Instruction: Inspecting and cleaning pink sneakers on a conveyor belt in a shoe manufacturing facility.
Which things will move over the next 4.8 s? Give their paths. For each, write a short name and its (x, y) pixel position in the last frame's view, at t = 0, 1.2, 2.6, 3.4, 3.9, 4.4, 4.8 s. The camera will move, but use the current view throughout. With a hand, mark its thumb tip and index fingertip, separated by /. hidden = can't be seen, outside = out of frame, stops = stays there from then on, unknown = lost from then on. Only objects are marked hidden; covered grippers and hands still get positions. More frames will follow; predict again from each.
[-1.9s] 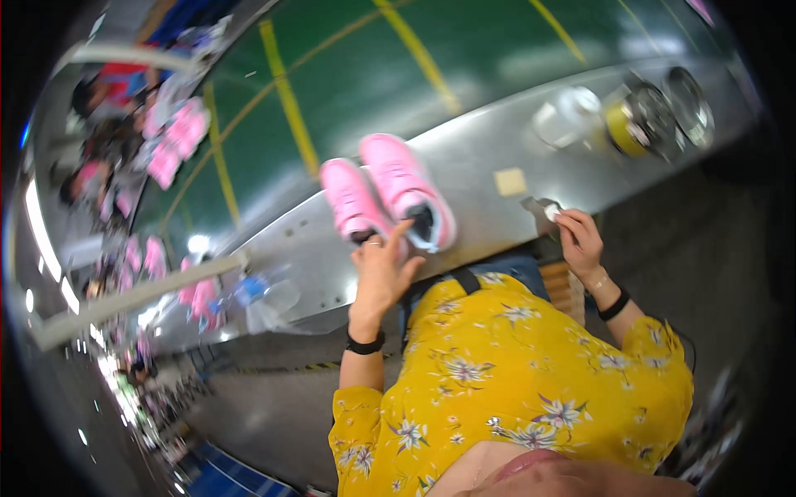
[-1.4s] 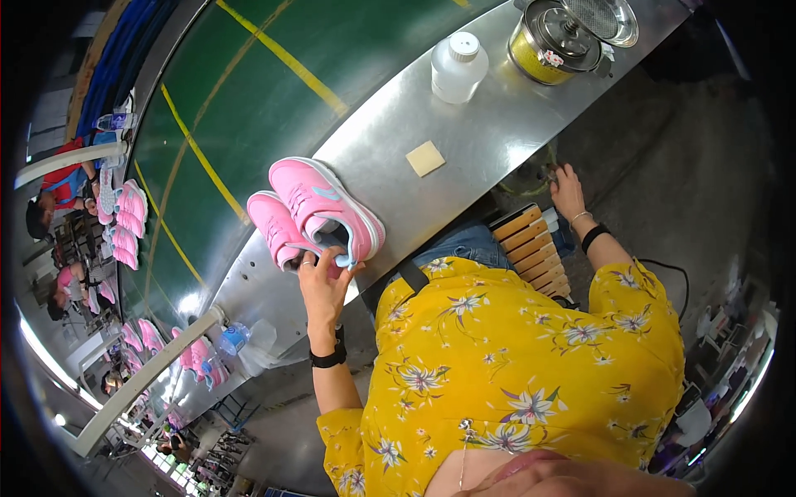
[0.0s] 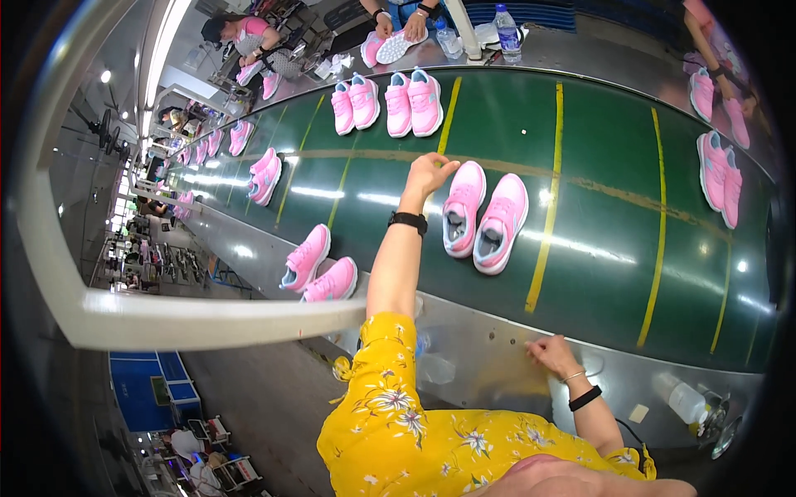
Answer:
pink sneaker: (398, 104) (379, 116) (542, 391) (548, 393) (549, 397) (547, 397) (549, 410)
pink sneaker: (424, 102) (424, 102) (596, 387) (588, 391) (590, 392) (588, 396) (586, 401)
left hand: (458, 166)/(445, 163) (444, 98)/(421, 79) (529, 401)/(529, 378) (532, 400)/(536, 384) (533, 405)/(536, 389) (530, 408)/(532, 392) (520, 419)/(519, 397)
right hand: (533, 343)/(536, 348) (523, 344)/(525, 360) (601, 395)/(603, 373) (593, 397)/(589, 384) (593, 397)/(587, 386) (591, 399)/(585, 388) (591, 415)/(589, 415)

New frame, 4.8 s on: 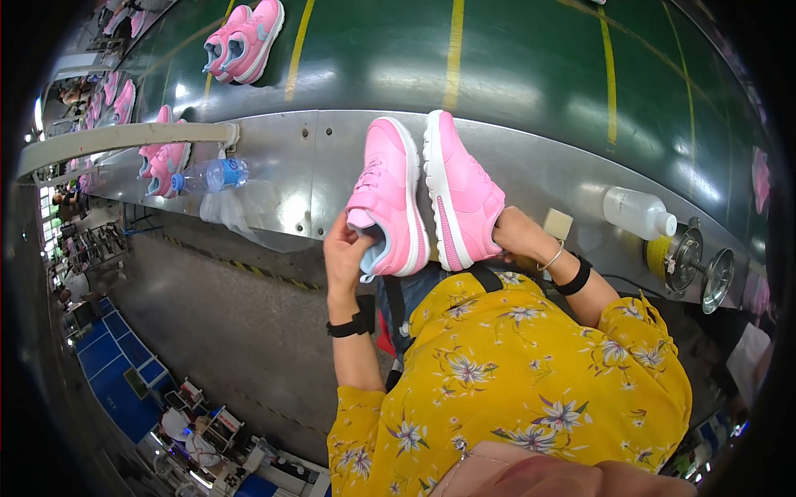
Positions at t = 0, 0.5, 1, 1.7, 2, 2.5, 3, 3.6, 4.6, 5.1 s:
pink sneaker: (389, 199) (383, 200) (350, 212) stops
pink sneaker: (461, 194) (463, 193) (460, 192) (416, 191) stops
white cleaning cloth: hidden hidden hidden hidden (670, 278) (674, 262) (672, 261) (664, 274) (741, 299) (547, 213)
left hand: (372, 232)/(364, 203) (360, 232)/(353, 204) (290, 234)/(292, 224) (257, 195)/(258, 183) (268, 181)/(269, 174) (259, 170)/(256, 151) (283, 171)/(279, 153) (295, 156)/(296, 141) (346, 151)/(350, 136) (519, 246)/(521, 222)
right hand: (487, 227)/(487, 230) (497, 230)/(515, 233) (506, 228)/(515, 229) (547, 269)/(547, 263) (642, 298)/(644, 295) (669, 268)/(669, 266) (674, 263)/(671, 263) (680, 260)/(678, 262) (749, 313)/(751, 300) (587, 181)/(574, 169)

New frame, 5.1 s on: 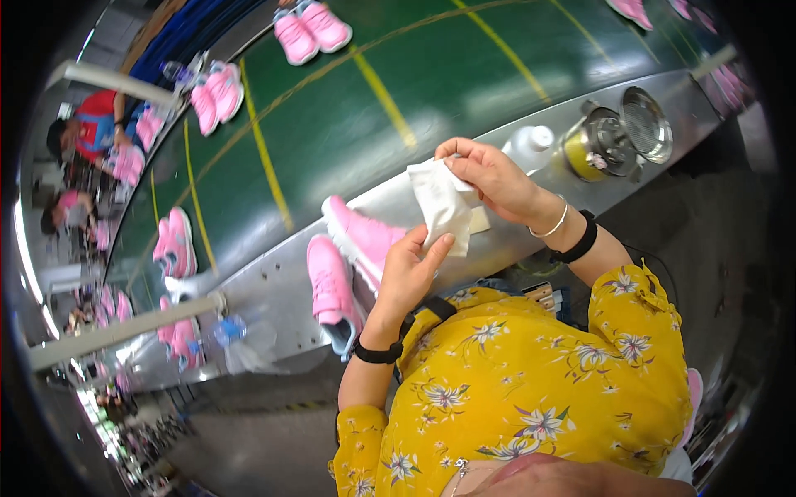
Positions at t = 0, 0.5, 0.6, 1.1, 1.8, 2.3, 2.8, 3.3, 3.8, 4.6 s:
white cleaning cloth: (442, 204) (396, 243) (392, 239) (411, 223) (399, 243) (414, 288) (411, 295) (406, 295) (520, 154) (550, 142)
left hand: (447, 240)/(444, 224) (398, 256)/(396, 226) (400, 254)/(392, 224) (417, 262)/(398, 235) (387, 244)/(361, 235) (403, 291)/(397, 274) (405, 299)/(400, 287) (402, 297)/(396, 286) (409, 298)/(427, 277) (334, 218)/(337, 214)
right hand: (447, 162)/(435, 162) (414, 197)/(393, 210) (415, 198)/(391, 216) (419, 199)/(404, 206) (407, 237)/(396, 237) (415, 289)/(410, 281) (412, 296)/(397, 280) (415, 291)/(408, 285) (528, 160)/(526, 148) (553, 140)/(552, 130)

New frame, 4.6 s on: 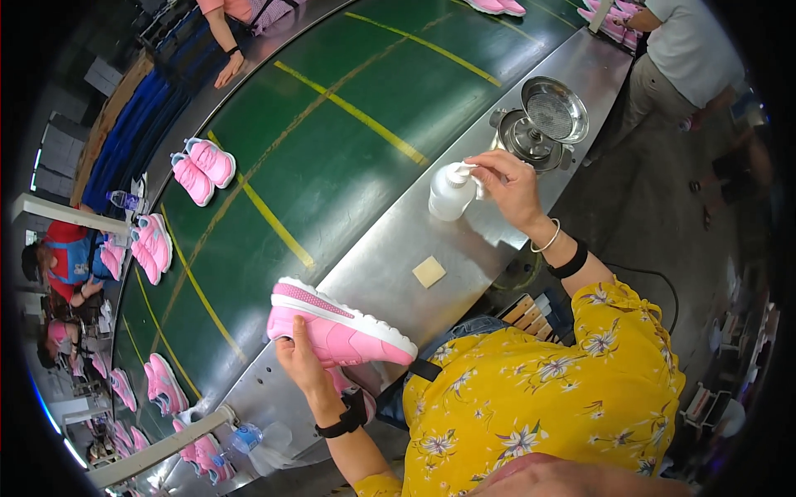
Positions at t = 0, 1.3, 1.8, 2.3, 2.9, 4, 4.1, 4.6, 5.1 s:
pink sneaker: (341, 329) (358, 334) (362, 330) (364, 327) (365, 325) (367, 320) (372, 320) (373, 315) (374, 311)
white cleaning cloth: (470, 175) (472, 170) (467, 156) (447, 200) (438, 204) (425, 209) (427, 213) (438, 199) (470, 136)
translucent white plastic bottle: (451, 191) (457, 187) (423, 186) (412, 202) (399, 212) (391, 214) (386, 215) (389, 216) (468, 151)
left hand: (296, 317)/(299, 311) (315, 316)/(327, 319) (318, 314)/(327, 314) (323, 311)/(328, 314) (329, 307)/(331, 311) (332, 301)/(337, 308) (333, 299)/(338, 306) (342, 296)/(339, 299) (346, 291)/(341, 294)
right hand: (473, 172)/(469, 162) (456, 183)/(469, 163) (461, 147)/(457, 148) (438, 168)/(421, 172) (422, 173)/(409, 180) (406, 181)/(397, 190) (406, 182)/(398, 191) (418, 171)/(410, 178) (466, 144)/(474, 126)

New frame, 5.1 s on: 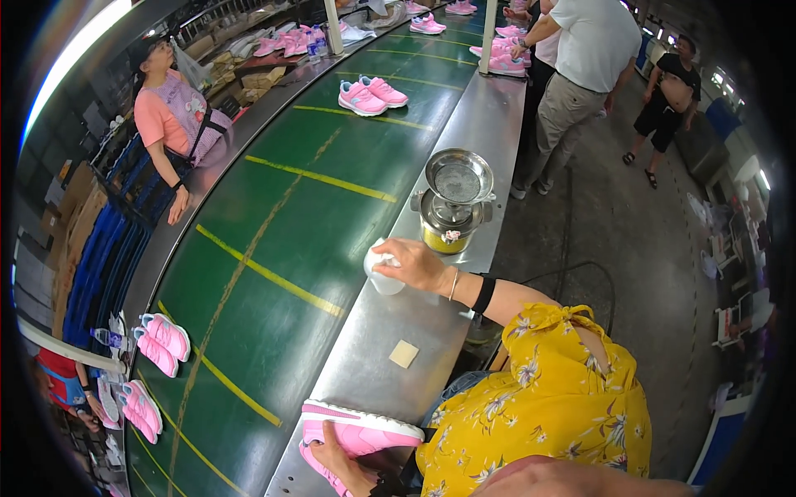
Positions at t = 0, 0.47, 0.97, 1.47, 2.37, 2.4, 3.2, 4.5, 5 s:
pink sneaker: (358, 430) (360, 427) (361, 423) (363, 423) (362, 422) (363, 422) (363, 422) (362, 412) (362, 411)
white cleaning cloth: (381, 258) (388, 239) (397, 313) (411, 394) (381, 403) (384, 403) (401, 396) (370, 394) (335, 403)
left hand: (325, 422)/(323, 424) (326, 419)/(324, 421) (331, 416)/(329, 417) (331, 419)/(332, 422) (336, 419)/(332, 421) (337, 420)/(332, 421) (333, 420)/(335, 425) (331, 409)/(333, 414) (331, 407)/(336, 412)
right hand: (380, 267)/(381, 248) (388, 253)/(390, 245) (393, 310)/(386, 305) (395, 395)/(388, 394) (394, 407)/(388, 406) (396, 408)/(390, 406) (386, 398)/(381, 397) (377, 395)/(375, 395) (342, 402)/(337, 401)

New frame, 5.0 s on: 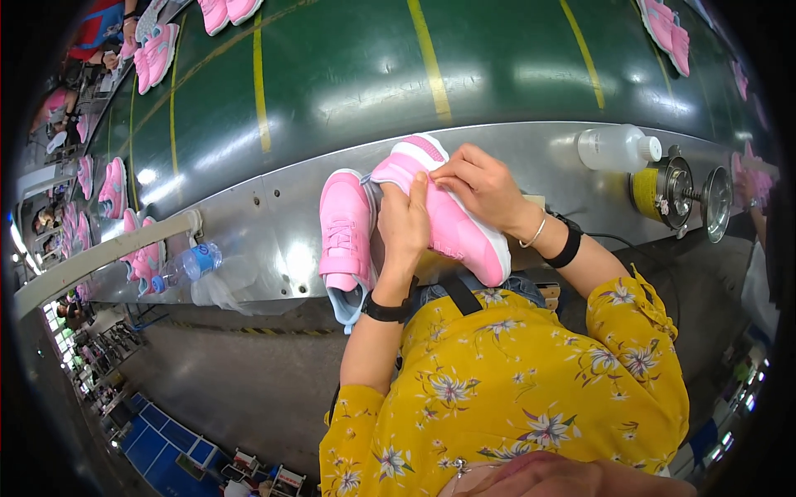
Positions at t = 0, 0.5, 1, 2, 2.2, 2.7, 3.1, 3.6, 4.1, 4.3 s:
pink sneaker: (347, 241) (347, 241) (347, 241) (347, 241) (347, 241) (347, 241) (347, 241) (342, 243) (330, 250) (328, 263)
pink sneaker: (450, 214) (452, 217) (463, 151) (424, 202) (427, 204) (435, 193) (443, 181) stops
white cleaning cloth: (434, 175) (398, 145) (494, 93) (472, 202) hidden hidden hidden (394, 196) (361, 258) (353, 246)
left hand: (419, 171)/(406, 177) (424, 173)/(404, 175) (464, 199)/(448, 184) (479, 263)/(480, 243) (477, 265)/(478, 248) (480, 265)/(481, 246) (473, 260)/(473, 244) (361, 294)/(346, 293) (338, 274)/(344, 287) (332, 284)/(349, 303)
right hand: (442, 183)/(440, 177) (401, 139)/(402, 137) (461, 62)/(438, 76) (476, 213)/(473, 204) (452, 194)/(448, 187) (383, 141)/(386, 139) (378, 111)/(380, 108) (405, 196)/(399, 189) (366, 266)/(361, 258) (357, 249)/(353, 238)

